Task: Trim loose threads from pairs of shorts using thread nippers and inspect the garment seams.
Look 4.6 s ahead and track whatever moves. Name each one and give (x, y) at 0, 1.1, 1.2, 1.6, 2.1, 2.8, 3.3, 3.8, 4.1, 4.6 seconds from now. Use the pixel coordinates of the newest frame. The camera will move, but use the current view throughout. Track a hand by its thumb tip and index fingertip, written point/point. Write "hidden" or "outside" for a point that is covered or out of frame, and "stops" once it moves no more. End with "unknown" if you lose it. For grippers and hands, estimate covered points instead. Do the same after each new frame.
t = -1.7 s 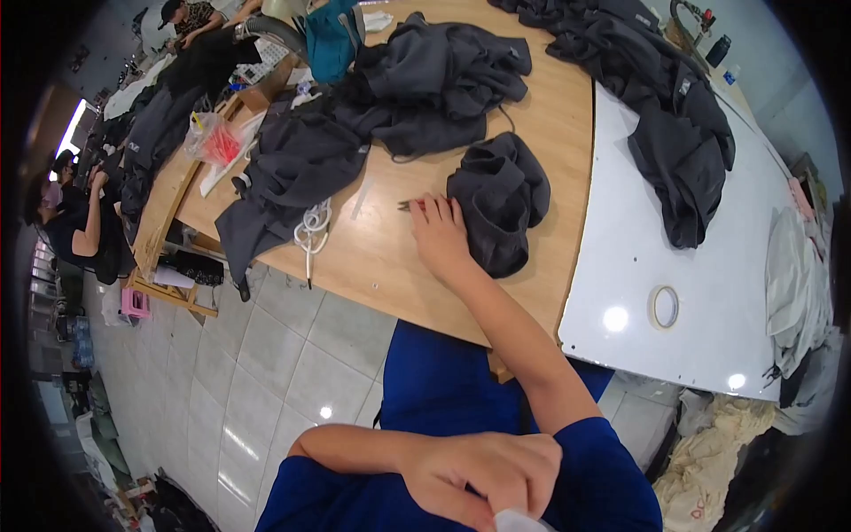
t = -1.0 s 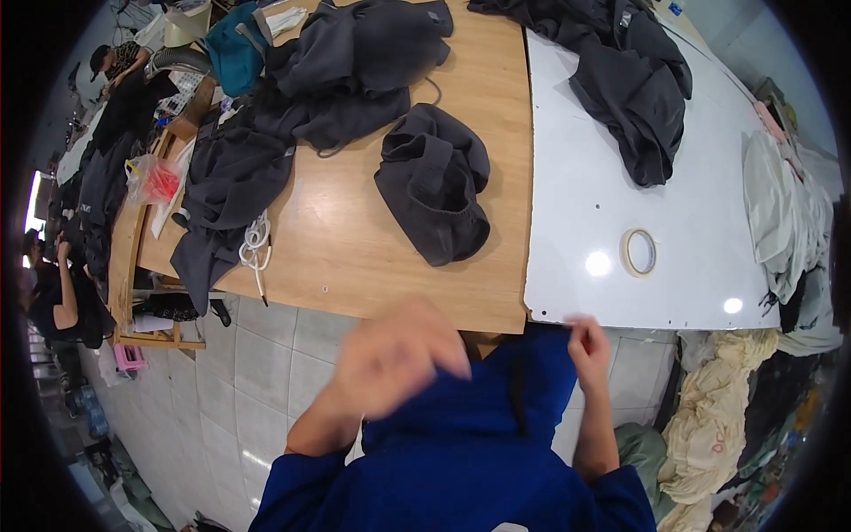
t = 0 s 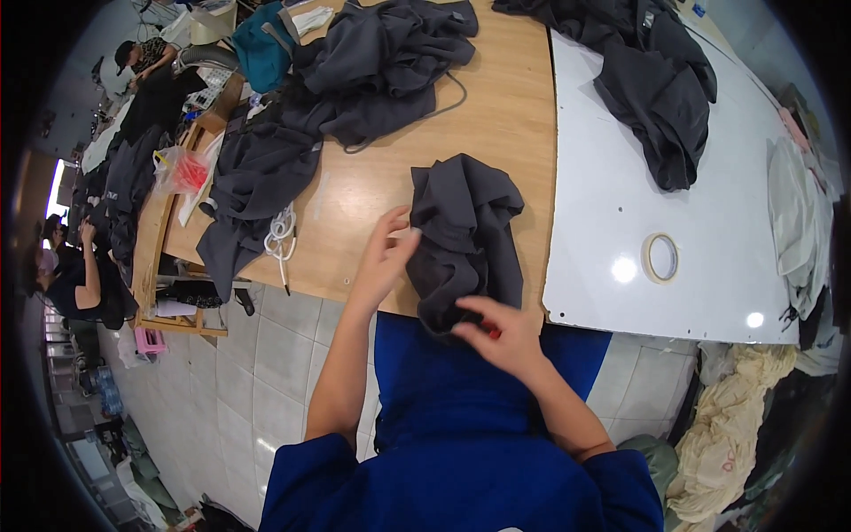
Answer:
dark gray shorts: (464, 242) (501, 230) (491, 253) (484, 293) (481, 285) (479, 295) (479, 291) (474, 275) (430, 277) (433, 292)
red thread nippers: (489, 330) (737, 195) (677, 191) (605, 302) (519, 312) (529, 320) (540, 314) (581, 303) (573, 295) (539, 292)
left hand: (415, 235)/(408, 215) (324, 93)/(367, 86) (382, 133)/(394, 125) (447, 251)/(448, 250) (491, 323)/(486, 312) (491, 331)/(484, 321) (487, 321)/(480, 310) (472, 264)/(485, 240) (503, 259)/(499, 242) (518, 289)/(506, 279)
right hand: (458, 330)/(461, 304) (703, 182)/(707, 185) (653, 179)/(644, 181) (616, 285)/(615, 260) (523, 320)/(524, 301) (525, 331)/(512, 317) (530, 324)/(520, 311) (575, 305)/(577, 286) (571, 301)/(572, 281) (545, 304)/(549, 287)

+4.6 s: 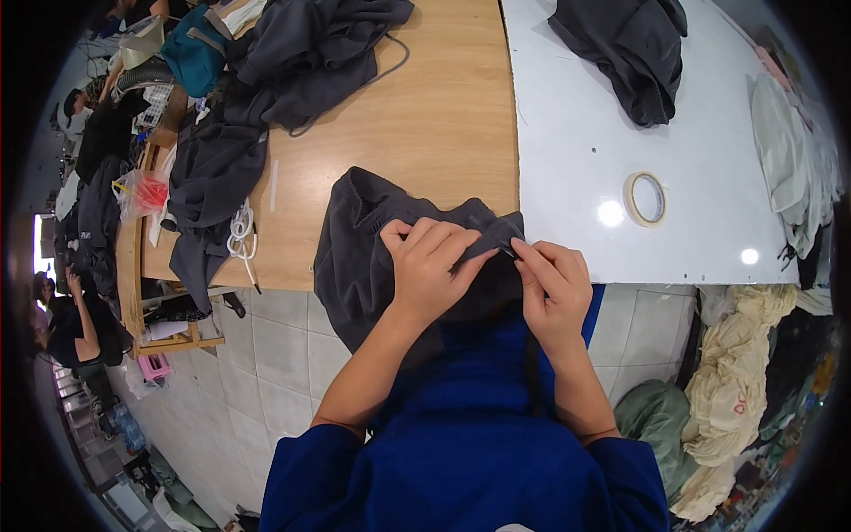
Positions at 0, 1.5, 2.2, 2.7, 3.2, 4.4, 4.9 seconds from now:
dark gray shorts: (392, 266) (420, 259) (431, 263) (431, 265) (428, 272) (396, 261) (393, 260)
red thread nippers: (511, 250) (541, 259) (515, 252) (515, 263) (506, 270) stops
left hand: (488, 250)/(473, 240) (465, 248)/(453, 234) (437, 225)/(449, 212) (437, 242)/(453, 220) (446, 241)/(425, 243) (471, 269)/(470, 221) (472, 268)/(471, 217)
right hand: (520, 262)/(521, 243) (512, 242)/(516, 232) (509, 262)/(512, 233) (503, 266)/(512, 237) (498, 279)/(504, 251) (504, 279)/(509, 255) (507, 280)/(513, 256)

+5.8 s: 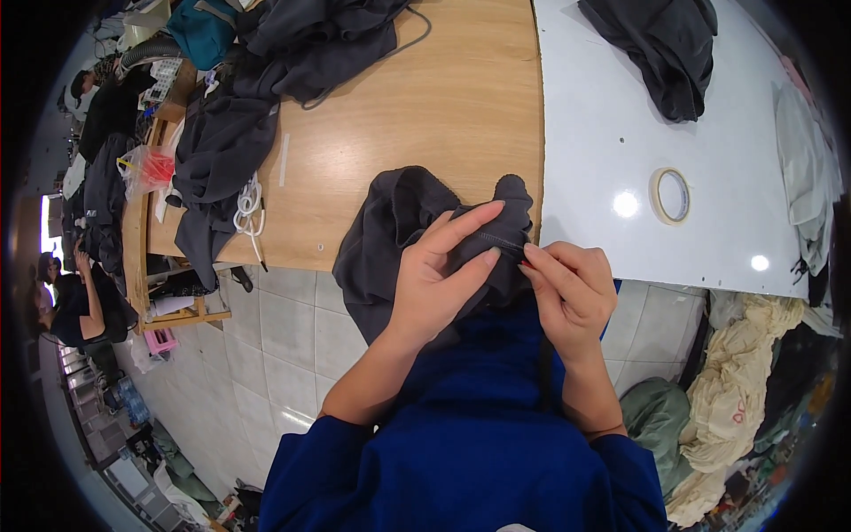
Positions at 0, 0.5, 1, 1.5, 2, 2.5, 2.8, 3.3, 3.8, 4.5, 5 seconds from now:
dark gray shorts: (406, 245) (413, 242) (438, 254) (440, 258) (451, 247) (492, 194) (489, 226) (491, 229) (464, 225) (453, 221) (439, 216)
red thread nippers: (523, 261) (534, 287) (538, 256) (526, 253) (547, 265) (661, 257) (561, 268) (562, 265) (616, 263) (636, 250) (545, 243)
left hand: (496, 259)/(498, 205) (485, 255)/(487, 202) (455, 240)/(468, 188) (458, 242)/(473, 191) (410, 188)/(403, 142) (394, 102)/(367, 85) (435, 226)/(440, 215) (464, 225)/(473, 217) (328, 191)/(307, 167) (446, 195)/(464, 189) (416, 257)/(426, 233)
right hand: (526, 269)/(530, 249) (503, 271)/(524, 235) (519, 262)/(531, 234) (517, 264)/(529, 235) (516, 257)/(526, 237) (640, 214)/(650, 199) (565, 266)/(561, 237) (548, 271)/(561, 227) (605, 253)/(621, 229) (609, 234)/(597, 215) (521, 234)/(518, 207)

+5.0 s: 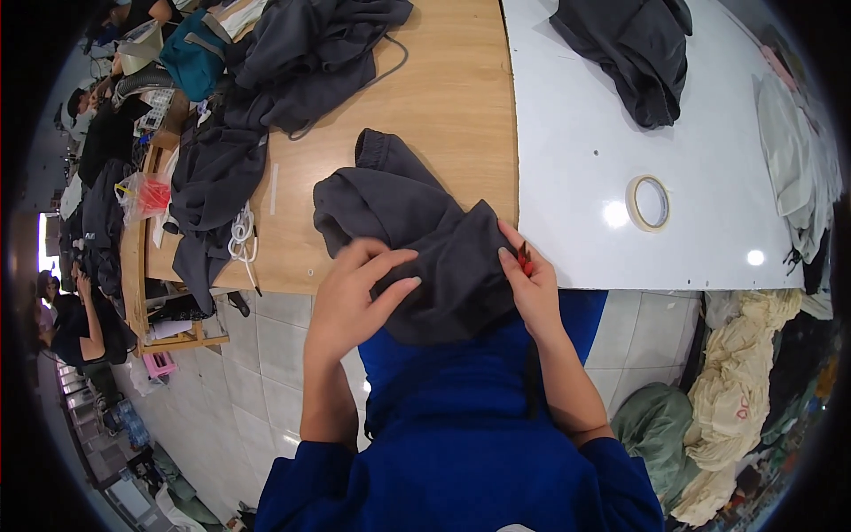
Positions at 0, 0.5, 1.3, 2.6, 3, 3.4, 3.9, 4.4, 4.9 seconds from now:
dark gray shorts: (419, 239) (413, 233) (415, 229) stops
red thread nippers: (524, 259) (548, 313) (554, 299) (530, 279) (526, 282) (534, 282) stops
left hand: (397, 280)/(406, 256) (449, 257)/(464, 277) (484, 285)/(492, 267) (479, 272)/(467, 237) (484, 275)/(471, 237) (485, 280)/(465, 240) (486, 279)/(461, 246) stops
right hand: (499, 252)/(496, 226) (522, 297)/(513, 305) (510, 289)/(520, 252) (525, 287)/(539, 245) (526, 290)/(533, 257) (534, 294)/(543, 260) (532, 294)/(542, 261) (532, 294)/(543, 260) (531, 297)/(538, 264)

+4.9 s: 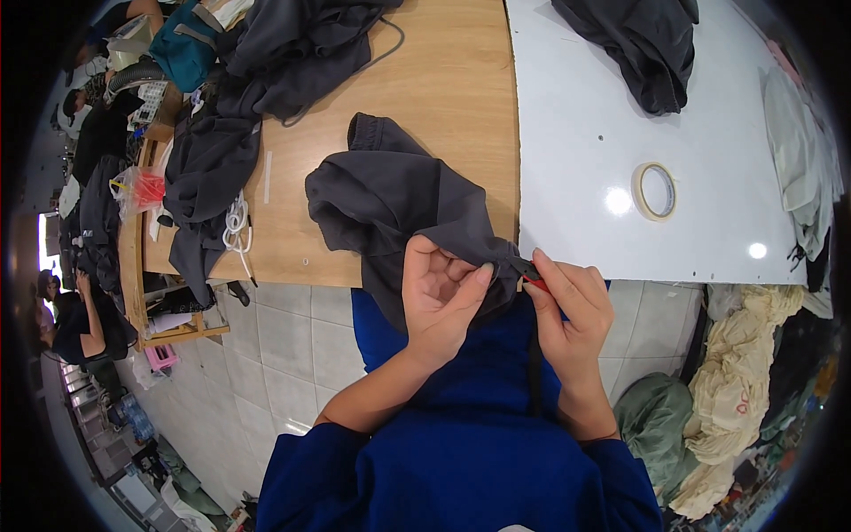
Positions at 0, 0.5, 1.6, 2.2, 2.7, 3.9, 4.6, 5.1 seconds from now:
red thread nippers: (533, 277) (559, 295) (536, 281) (534, 279) (566, 281) (625, 269) (582, 280) (611, 251)
left hand: (487, 272)/(458, 236) (495, 278)/(476, 235) (488, 273)/(472, 236) (491, 274)/(475, 237) (437, 235)/(486, 267) (471, 243)/(467, 194) (502, 299)/(514, 262) (485, 275)/(494, 268)
right hand: (532, 287)/(539, 253) (524, 291)/(538, 255) (533, 293)/(549, 261) (533, 291)/(545, 261) (534, 273)/(528, 265) (587, 259)/(577, 249) (531, 266)/(533, 266) (610, 251)/(608, 214)

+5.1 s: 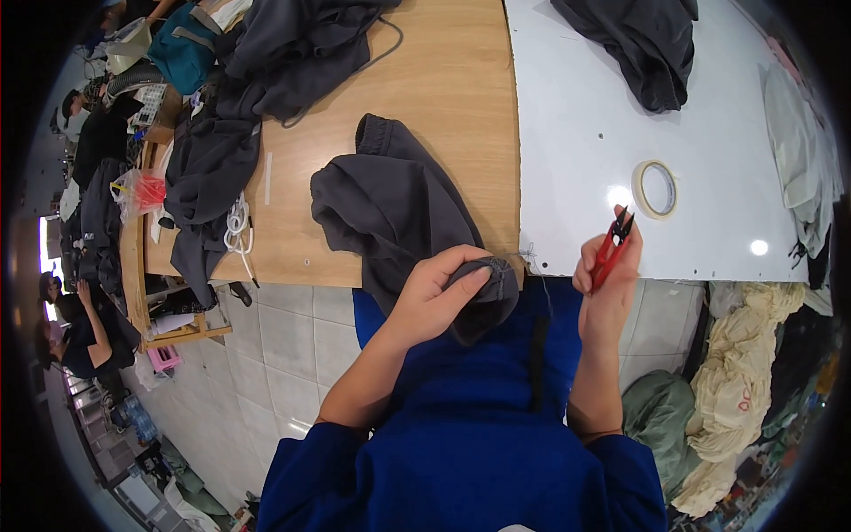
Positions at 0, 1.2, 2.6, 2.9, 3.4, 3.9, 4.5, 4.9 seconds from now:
red thread nippers: (612, 249) (533, 282) (542, 287) (540, 290) (532, 300) (520, 304) (520, 304) (589, 266)
left hand: (486, 275)/(495, 267) (491, 276)/(494, 268) (498, 280)/(505, 268) (497, 287)/(503, 281) (483, 292)/(497, 301) (484, 301)/(497, 309) (485, 302)/(496, 311) (490, 299)/(500, 283)
right hand: (611, 249)/(609, 212) (526, 291)/(537, 262) (526, 296)/(533, 257) (524, 300)/(527, 260) (520, 312)/(519, 271) (512, 318)/(509, 281) (514, 315)/(510, 284) (597, 267)/(570, 233)

